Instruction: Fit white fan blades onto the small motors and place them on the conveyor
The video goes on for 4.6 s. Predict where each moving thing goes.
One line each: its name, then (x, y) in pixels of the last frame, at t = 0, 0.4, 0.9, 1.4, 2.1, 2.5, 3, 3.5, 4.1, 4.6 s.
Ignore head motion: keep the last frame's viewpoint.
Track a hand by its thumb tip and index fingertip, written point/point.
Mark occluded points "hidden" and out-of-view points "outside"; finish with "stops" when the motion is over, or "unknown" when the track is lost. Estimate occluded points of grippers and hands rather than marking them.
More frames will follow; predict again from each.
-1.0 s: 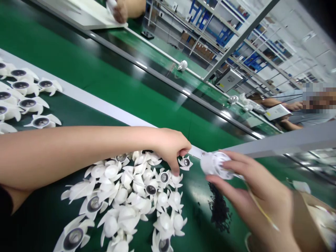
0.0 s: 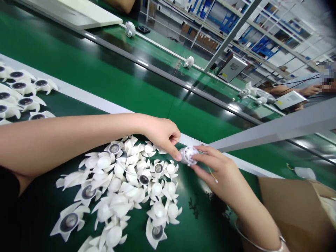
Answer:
small white motor with wire: (189, 155) (42, 50) stops
white fan blade: (162, 150) (162, 150) (174, 160) (182, 155) (177, 161) (177, 160) (176, 157) (176, 158) (176, 159) (178, 157)
left hand: (180, 160)/(169, 147) (174, 176)/(185, 165) (173, 168)/(178, 167) (176, 153)/(178, 156) (174, 165)/(184, 158) (172, 163)/(185, 152) (171, 163)/(185, 151) (171, 163)/(183, 151) (171, 163)/(183, 150) (167, 160)/(184, 150)
right hand: (197, 161)/(191, 153) (208, 182)/(206, 189) (207, 192)/(208, 204) (208, 198)/(206, 207) (189, 167)/(188, 169) (193, 163)/(191, 165) (182, 162)/(180, 165) (180, 157)/(180, 163) (185, 166)/(184, 162) (179, 164)/(181, 154)

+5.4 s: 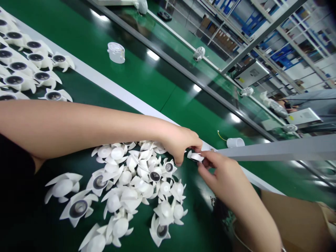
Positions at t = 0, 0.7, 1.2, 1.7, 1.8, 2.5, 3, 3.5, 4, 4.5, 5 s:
small white motor with wire: (235, 143) (235, 143) (229, 146) (222, 149) (213, 147) (198, 145) (212, 138) (177, 86) stops
white fan blade: (195, 156) (194, 149) (192, 148) (194, 149) (194, 149) hidden hidden hidden hidden hidden hidden
white fan blade: hidden hidden hidden hidden hidden (175, 145) (175, 145) (184, 141) (181, 157) (185, 153) (184, 154)
left hand: (180, 165)/(197, 156) (190, 152)/(198, 151) (188, 152)/(196, 149) (183, 158)/(199, 141) (183, 161)/(199, 140) (199, 146)/(197, 133) (183, 152)/(187, 138) (182, 152)/(188, 149) (176, 164)/(193, 154) (180, 157)/(189, 151) (181, 157)/(187, 154)
right hand: (201, 164)/(198, 160) (198, 154)/(199, 152) (212, 134)/(209, 122) (224, 149)/(221, 140) (213, 150)/(219, 146) (195, 153)/(196, 147) (207, 148)/(212, 135) (198, 163)/(193, 165) (198, 163)/(193, 162) (194, 159)/(193, 163) (189, 156)/(188, 157)

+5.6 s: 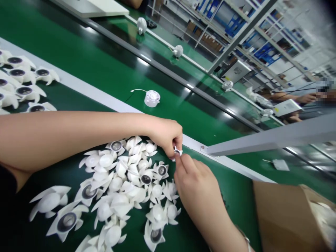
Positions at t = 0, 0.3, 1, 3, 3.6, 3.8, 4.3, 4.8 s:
small white motor with wire: (280, 165) (280, 165) (280, 165) (276, 193) (195, 143) (200, 148) (180, 157) (180, 161)
left hand: (172, 158)/(180, 155) (175, 159)/(181, 154) (178, 159)/(182, 155) (175, 162)/(181, 152) (173, 162)/(180, 151) (173, 163)/(182, 141) (180, 161)/(177, 144) (175, 162)/(176, 141)
right hand: (182, 167)/(175, 159) (248, 163)/(246, 153) (238, 147)/(242, 143) (309, 174)/(310, 164) (190, 149)/(189, 145) (196, 155)/(196, 149) (181, 161)/(173, 160) (179, 165)/(176, 165)

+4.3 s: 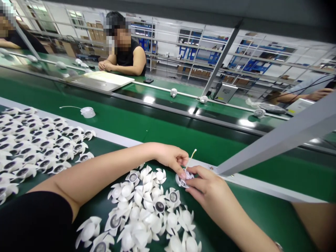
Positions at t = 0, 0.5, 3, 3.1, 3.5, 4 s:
small white motor with wire: (185, 178) (187, 184) (167, 134) stops
white fan blade: hidden hidden (141, 161) (140, 161) (163, 156) (174, 170)
left hand: (187, 183)/(184, 167) (184, 185)/(183, 165) (142, 165)/(147, 151) (140, 166)/(143, 154) (164, 161)/(162, 156) (169, 180)/(175, 169)

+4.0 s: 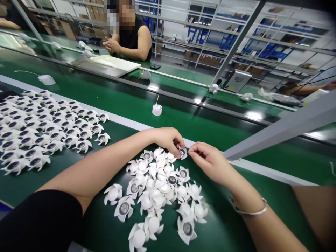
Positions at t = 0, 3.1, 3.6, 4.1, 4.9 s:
small white motor with wire: hidden (284, 154) (252, 152) (206, 148) (190, 151)
right hand: (193, 151)/(191, 156) (274, 151)/(288, 152) unknown

